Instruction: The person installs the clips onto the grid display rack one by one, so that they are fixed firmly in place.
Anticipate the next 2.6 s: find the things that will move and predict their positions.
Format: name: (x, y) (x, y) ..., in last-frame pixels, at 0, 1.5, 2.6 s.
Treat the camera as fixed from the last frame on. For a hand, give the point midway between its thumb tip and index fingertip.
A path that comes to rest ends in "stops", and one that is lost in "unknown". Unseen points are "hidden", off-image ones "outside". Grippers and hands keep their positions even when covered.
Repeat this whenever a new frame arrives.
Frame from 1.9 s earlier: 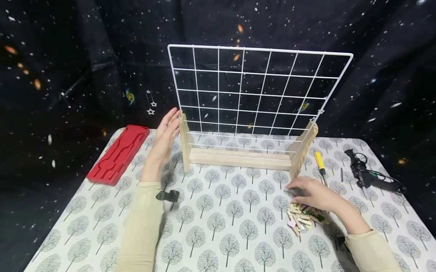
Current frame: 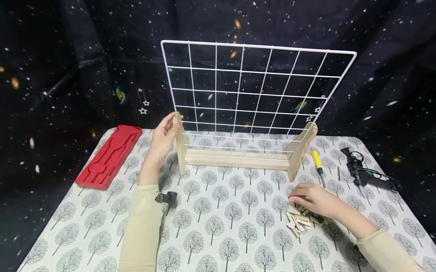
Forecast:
yellow heart wooden clip: hidden (180, 44) (162, 36)
right hand: (286, 199) (174, 40) (161, 34)

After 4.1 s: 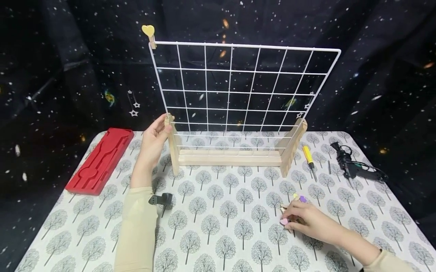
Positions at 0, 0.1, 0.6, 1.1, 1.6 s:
pink heart wooden clip: (285, 223) (285, 224) (282, 220) (238, 156) (180, 58)
right hand: (279, 221) (280, 222) (274, 213) (235, 155) (175, 59)

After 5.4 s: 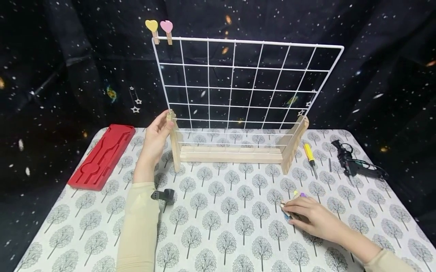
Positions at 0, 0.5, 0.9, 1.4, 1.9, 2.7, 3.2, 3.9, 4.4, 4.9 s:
blue heart wooden clip: (286, 215) (286, 215) (286, 215) (282, 212) (277, 212) (271, 190) (228, 102) (186, 22) (183, 33) (182, 33)
right hand: (281, 213) (278, 212) (280, 213) (276, 211) (272, 211) (267, 183) (225, 97) (183, 15) (180, 26) (177, 27)

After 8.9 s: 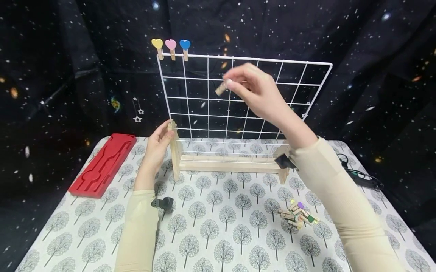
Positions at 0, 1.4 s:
white heart wooden clip: (223, 86) (198, 50)
right hand: (224, 84) (195, 45)

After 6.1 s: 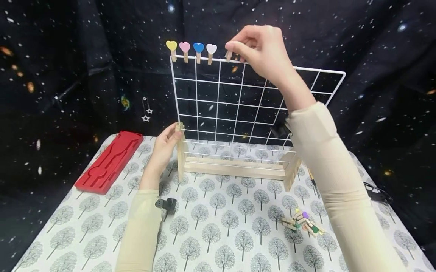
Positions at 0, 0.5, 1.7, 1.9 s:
right hand: (227, 49) (218, 54) (219, 54) (225, 52)

